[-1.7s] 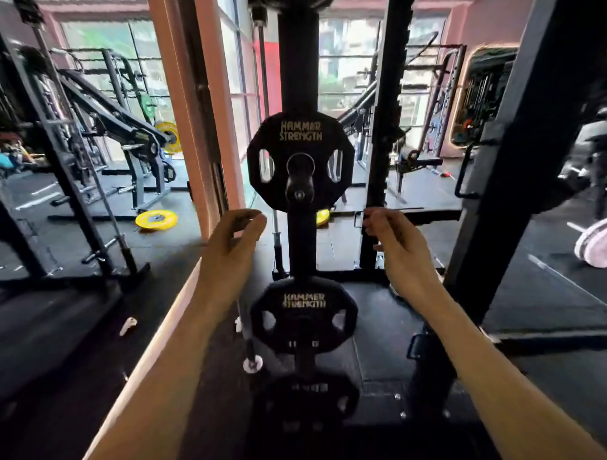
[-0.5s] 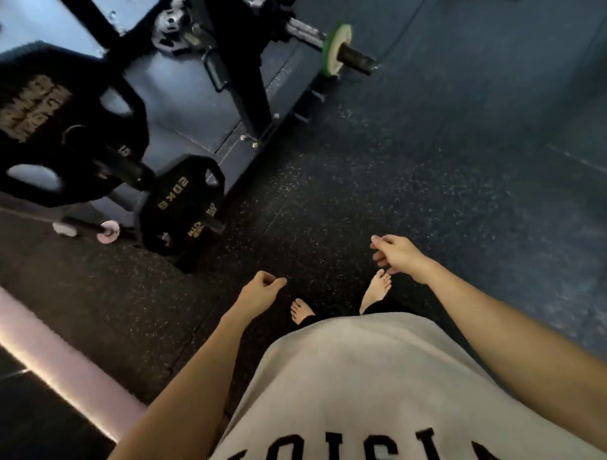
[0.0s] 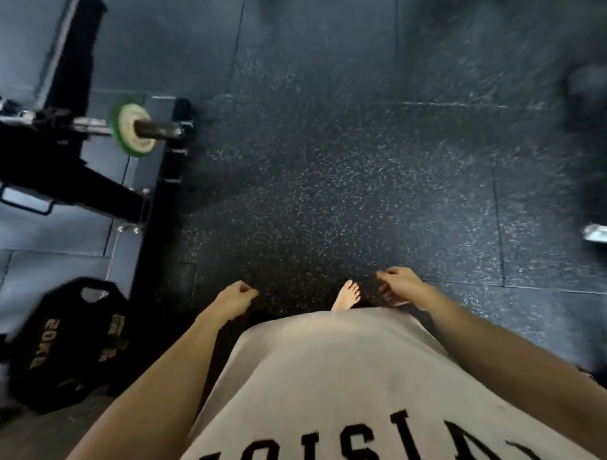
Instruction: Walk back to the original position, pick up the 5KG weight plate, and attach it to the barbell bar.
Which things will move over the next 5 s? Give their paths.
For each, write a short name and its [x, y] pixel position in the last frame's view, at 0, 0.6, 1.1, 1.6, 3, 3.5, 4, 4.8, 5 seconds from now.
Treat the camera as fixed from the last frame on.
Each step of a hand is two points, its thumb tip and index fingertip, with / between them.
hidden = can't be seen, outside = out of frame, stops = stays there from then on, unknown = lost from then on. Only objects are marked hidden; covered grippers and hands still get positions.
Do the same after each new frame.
left hand: [258, 286]/[255, 288] [301, 173]/[298, 181] [305, 51]/[304, 59] [284, 20]/[277, 33] outside outside outside [8, 103]/[14, 106] [34, 130]/[43, 137]
right hand: [380, 270]/[380, 279] [415, 169]/[415, 178] [404, 57]/[405, 59] outside outside outside outside outside outside

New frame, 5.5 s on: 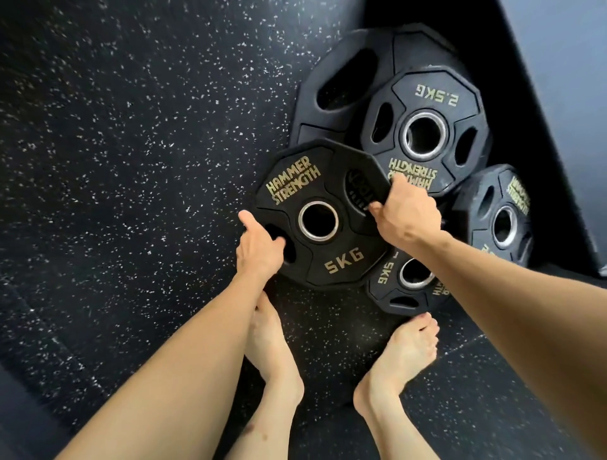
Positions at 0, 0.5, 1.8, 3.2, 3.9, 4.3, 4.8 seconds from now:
black 5KG Hammer Strength weight plate: [319, 220] [336, 262] hidden hidden hidden hidden hidden
left hand: [276, 237]/[245, 216] [246, 270]/[217, 238] unknown
right hand: [375, 199]/[393, 192] [431, 259]/[441, 243] unknown

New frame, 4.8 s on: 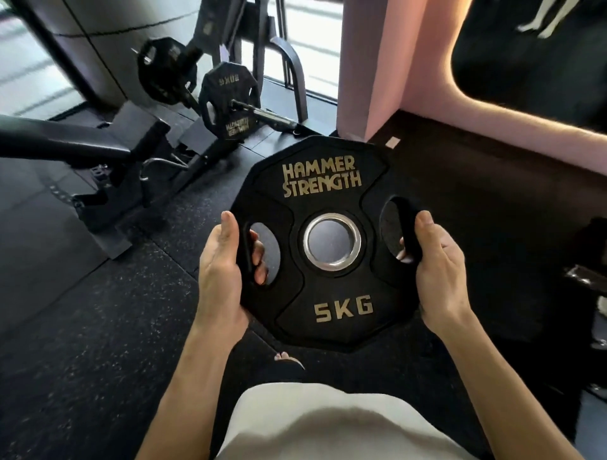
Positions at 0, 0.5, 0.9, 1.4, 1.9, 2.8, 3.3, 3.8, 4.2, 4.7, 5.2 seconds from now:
black 5KG Hammer Strength weight plate: [332, 242] [344, 87] [387, 35] outside outside outside outside outside outside outside outside
left hand: [229, 211]/[253, 225] [291, 48]/[300, 69] outside/[359, 14] outside outside outside outside outside outside outside outside
right hand: [424, 210]/[400, 245] [398, 57]/[387, 95] [438, 12]/[423, 43] outside outside outside outside outside outside outside outside

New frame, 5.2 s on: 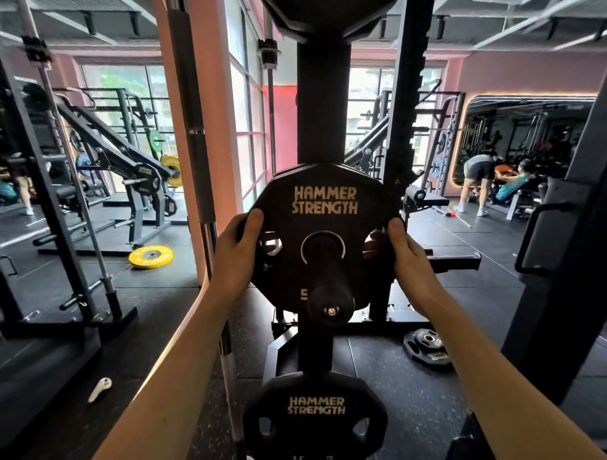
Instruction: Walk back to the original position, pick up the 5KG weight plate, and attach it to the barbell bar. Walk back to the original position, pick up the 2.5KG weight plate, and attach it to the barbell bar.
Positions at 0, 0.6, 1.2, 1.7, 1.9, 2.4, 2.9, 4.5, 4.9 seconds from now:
black 5KG Hammer Strength weight plate: [322, 247] [322, 242] [319, 275] hidden hidden hidden hidden hidden hidden
left hand: [256, 209]/[267, 215] [259, 251]/[249, 228] outside outside outside unknown
right hand: [394, 218]/[368, 238] [378, 264]/[390, 273] outside outside unknown

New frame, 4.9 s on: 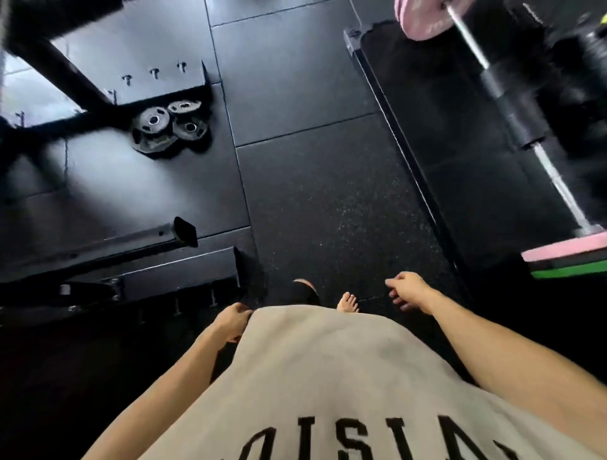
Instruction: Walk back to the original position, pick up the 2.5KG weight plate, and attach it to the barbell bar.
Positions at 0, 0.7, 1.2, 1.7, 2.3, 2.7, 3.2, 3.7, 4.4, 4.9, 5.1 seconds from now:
black 2.5KG Hammer Strength weight plate: [184, 106] [184, 106] [184, 106] [184, 106] [184, 106] [184, 106] [187, 107] [149, 77] outside outside outside
left hand: [253, 307]/[252, 310] [209, 148]/[211, 156] [177, 106]/[180, 114] [137, 68]/[142, 73] [156, 106]/[160, 110] [167, 103]/[170, 115] [175, 113]/[172, 119] [142, 86]/[141, 93] outside outside outside
right hand: [384, 275]/[386, 282] [301, 110]/[306, 115] [247, 40]/[251, 44] [193, 8]/[197, 12] [191, 77]/[192, 80] [198, 100]/[203, 105] [197, 104]/[202, 108] [158, 67]/[161, 71] outside outside outside

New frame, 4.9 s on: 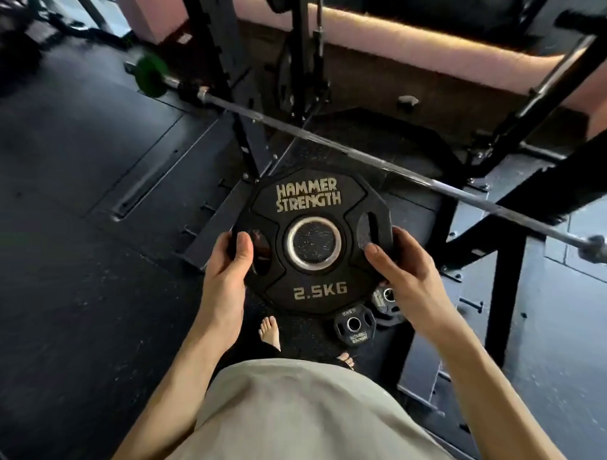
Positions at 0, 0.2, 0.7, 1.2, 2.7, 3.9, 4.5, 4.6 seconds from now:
black 2.5KG Hammer Strength weight plate: [313, 244] [208, 277] outside outside outside outside outside outside
left hand: [251, 231]/[263, 235] [123, 295]/[146, 296] outside outside outside outside outside outside
right hand: [367, 246]/[366, 231] [270, 262]/[265, 246] outside outside outside outside outside outside

